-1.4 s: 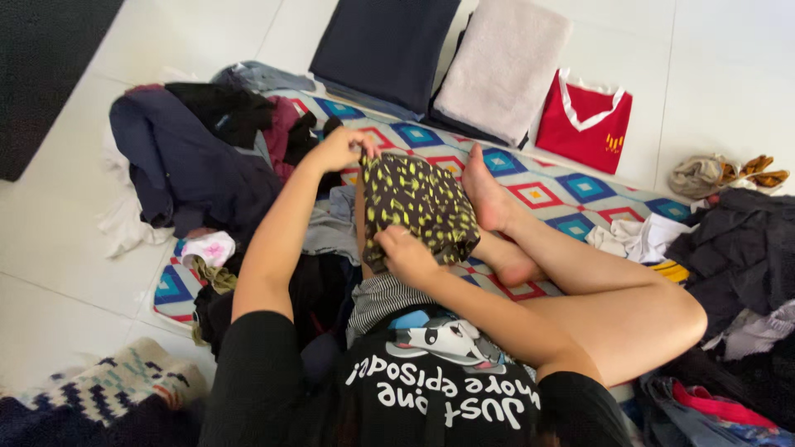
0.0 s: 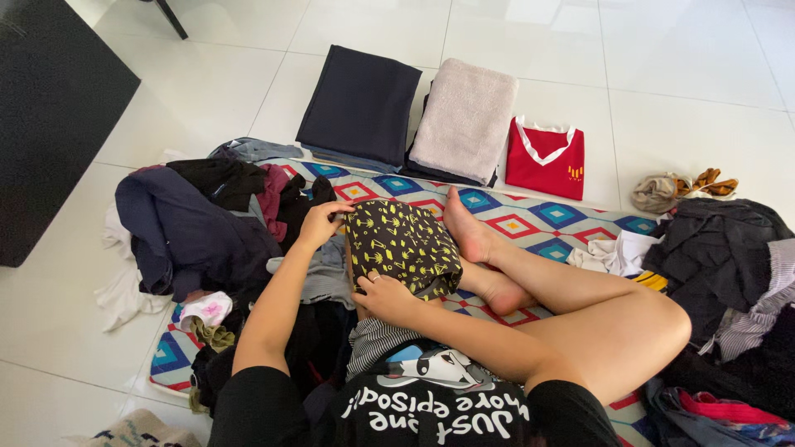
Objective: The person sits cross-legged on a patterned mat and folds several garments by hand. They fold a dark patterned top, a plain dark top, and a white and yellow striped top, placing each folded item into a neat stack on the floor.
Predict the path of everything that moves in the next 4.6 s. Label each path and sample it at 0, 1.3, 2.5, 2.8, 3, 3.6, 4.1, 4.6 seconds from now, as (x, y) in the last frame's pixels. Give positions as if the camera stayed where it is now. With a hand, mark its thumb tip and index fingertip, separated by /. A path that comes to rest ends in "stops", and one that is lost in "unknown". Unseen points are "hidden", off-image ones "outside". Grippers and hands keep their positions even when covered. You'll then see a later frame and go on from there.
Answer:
dark tank top with yellow print: (400, 248) (479, 197) (572, 151) (573, 144) (554, 159) (529, 180) (532, 166) (532, 166)
left hand: (341, 220)/(351, 210) (419, 147)/(428, 146) (530, 132)/(528, 138) (529, 122)/(527, 126) (517, 117)/(513, 127) (504, 143)/(493, 135) (501, 182)/(486, 168) (506, 184)/(493, 189)
right hand: (368, 308)/(356, 295) (553, 184)/(555, 178) (621, 156)/(623, 147) (625, 141)/(626, 132) (601, 132)/(603, 124) (567, 151)/(569, 151) (559, 184)/(571, 186) (563, 182)/(554, 192)

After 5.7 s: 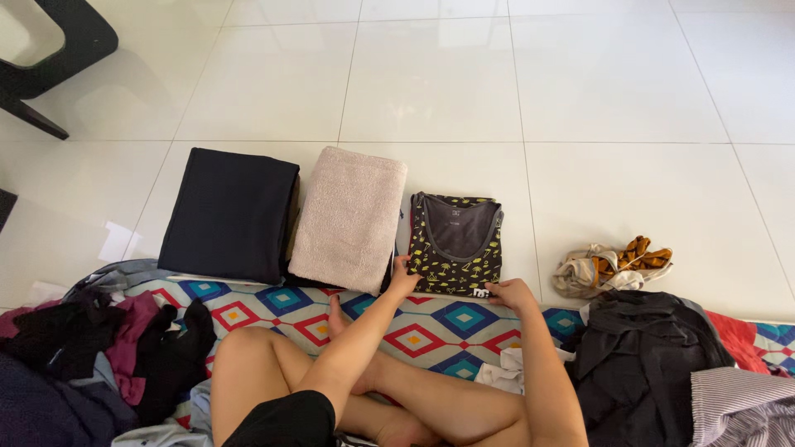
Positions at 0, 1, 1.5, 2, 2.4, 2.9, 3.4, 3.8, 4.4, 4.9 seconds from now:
dark tank top with yellow print: (455, 245) (455, 241) (457, 238) (454, 242) (455, 242) (457, 232) (455, 230) (450, 239) (461, 286) (461, 286)
plain dark grey top: (646, 366) (646, 366) (646, 366) (646, 366) (646, 366) (646, 366) (646, 366) (646, 366) (646, 366) (680, 442)
left hand: (424, 272)/(411, 253) (429, 225)/(423, 228) (434, 226)/(413, 218) (418, 256)/(407, 246) (420, 259)/(412, 245) (471, 276)/(438, 238) (470, 278)/(438, 239) (466, 281)/(439, 242) (445, 355)/(445, 336) (456, 405)/(461, 398)
right hand: (483, 280)/(488, 290) (479, 242)/(487, 250) (486, 240)/(493, 245) (485, 261)/(496, 266) (484, 262)/(499, 261) (460, 235)/(473, 215) (430, 220)/(441, 198) (441, 218)/(451, 197) (633, 381)/(695, 380) (637, 442)/(665, 445)

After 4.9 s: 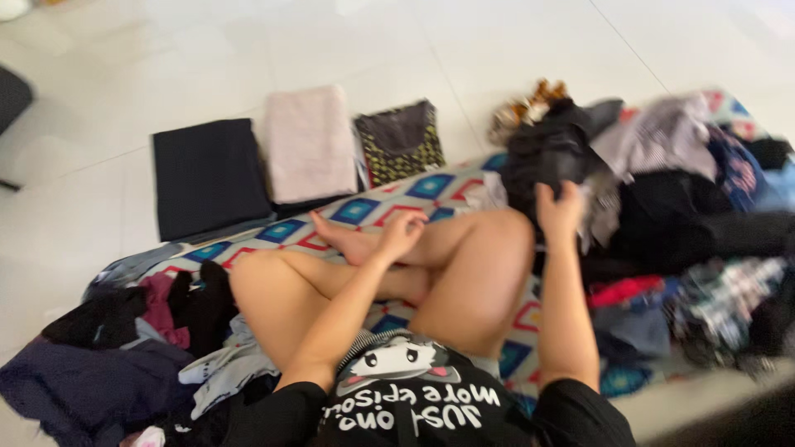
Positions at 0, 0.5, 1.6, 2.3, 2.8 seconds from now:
plain dark grey top: (555, 155) (543, 163) (344, 277) (363, 224) (422, 232)
left hand: (421, 225)/(423, 219) (428, 208)/(432, 204) (245, 320)/(226, 312) (243, 201)/(227, 198) (361, 216)/(368, 205)
right hand: (542, 185)/(559, 181) (504, 200)/(517, 188) (376, 264)/(376, 261) (393, 205)/(389, 178) (399, 207)/(389, 186)

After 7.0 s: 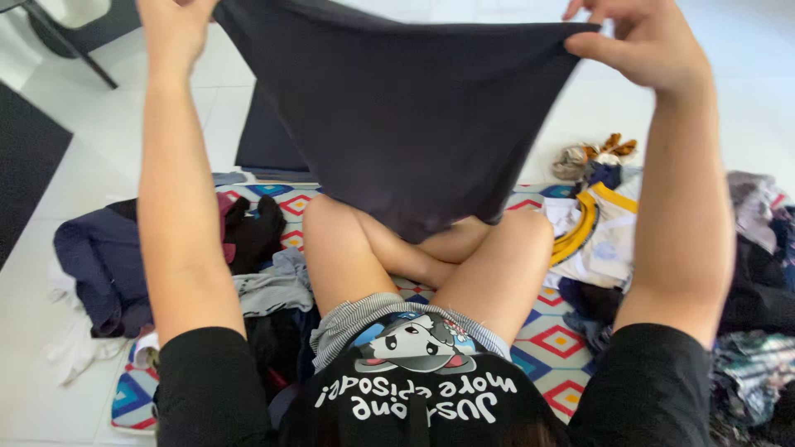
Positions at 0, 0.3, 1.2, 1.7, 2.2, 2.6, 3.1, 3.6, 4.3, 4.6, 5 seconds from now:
plain dark grey top: (410, 118) (410, 134) (422, 121) (400, 114) (310, 85) (378, 227) (407, 258) (416, 271) (407, 214) (382, 144) (360, 189)
right hand: (576, 50)/(590, 50) (546, 30)/(548, 45) (563, 86)/(588, 66) (543, 1)/(556, 1) (496, 1)/outside (511, 122)/(507, 119) (539, 206)/(544, 200) (529, 223)/(545, 229) (571, 110)/(581, 105) (554, 37)/(559, 39) (513, 192)/(520, 197)

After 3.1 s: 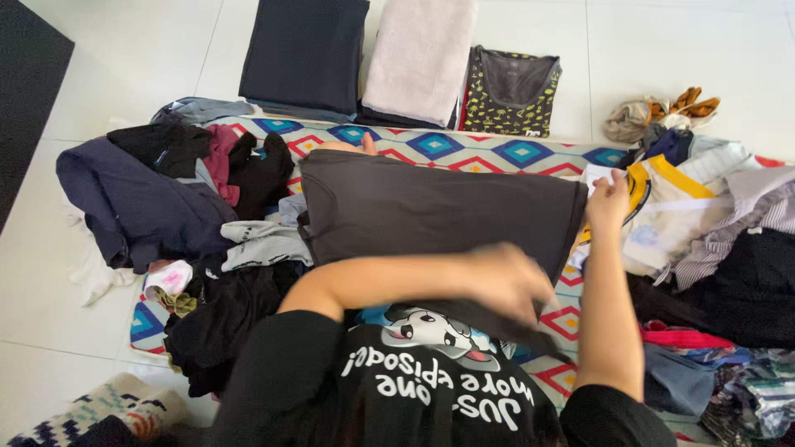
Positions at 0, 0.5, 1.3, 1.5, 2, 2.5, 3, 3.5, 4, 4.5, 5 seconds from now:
plain dark grey top: (441, 221) (450, 238) (450, 187) (428, 99) (399, 151) (429, 209) (425, 210) (425, 207) (432, 219) (429, 208) (425, 219)
left hand: (525, 322)/(545, 304) (376, 164)/(368, 156) (282, 86)/(275, 75) outside (282, 187)/(271, 175) (328, 257)/(319, 248) (328, 240)/(323, 228) (326, 233)/(314, 215) (356, 151)/(339, 139) (348, 138)/(341, 135) (325, 171)/(322, 164)
right hand: (601, 179)/(607, 171) (585, 198)/(603, 206) (678, 69)/(694, 62) outside (577, 167)/(584, 173) (528, 263)/(537, 248) (533, 261)/(532, 241) (544, 238)/(547, 220) (515, 150)/(534, 151) (543, 129)/(548, 126) (565, 157)/(562, 154)

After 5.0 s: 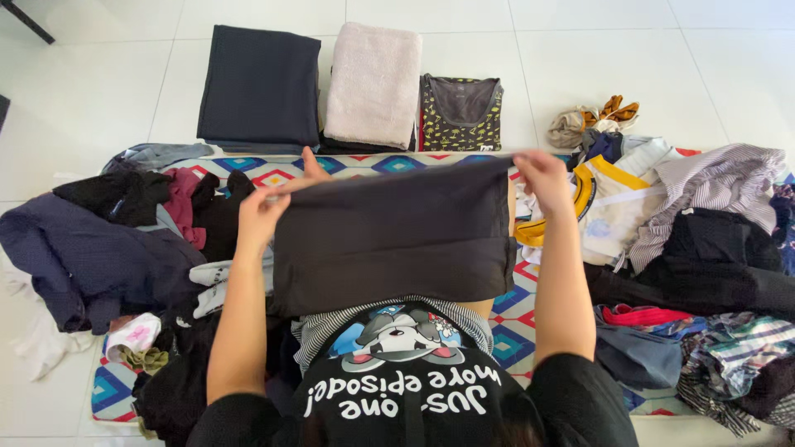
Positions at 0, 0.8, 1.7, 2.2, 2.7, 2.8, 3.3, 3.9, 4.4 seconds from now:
plain dark grey top: (395, 238) (394, 260) (394, 258) (397, 255) (396, 251) (395, 227) (369, 199) (344, 221) (321, 227)
left hand: (288, 202)/(284, 195) (303, 241)/(299, 227) (306, 241)/(276, 216) (341, 233)/(327, 207) (318, 215)/(311, 209) (309, 206)/(301, 201) (320, 197)/(311, 174) (414, 201)/(404, 182) (375, 184)/(378, 183)
right hand: (519, 165)/(516, 163) (498, 207)/(497, 199) (502, 211)/(504, 196) (481, 225)/(502, 202) (493, 206)/(492, 199) (489, 179)/(486, 170) (425, 133)/(431, 132) (422, 169)/(426, 166) (386, 206)/(392, 179)

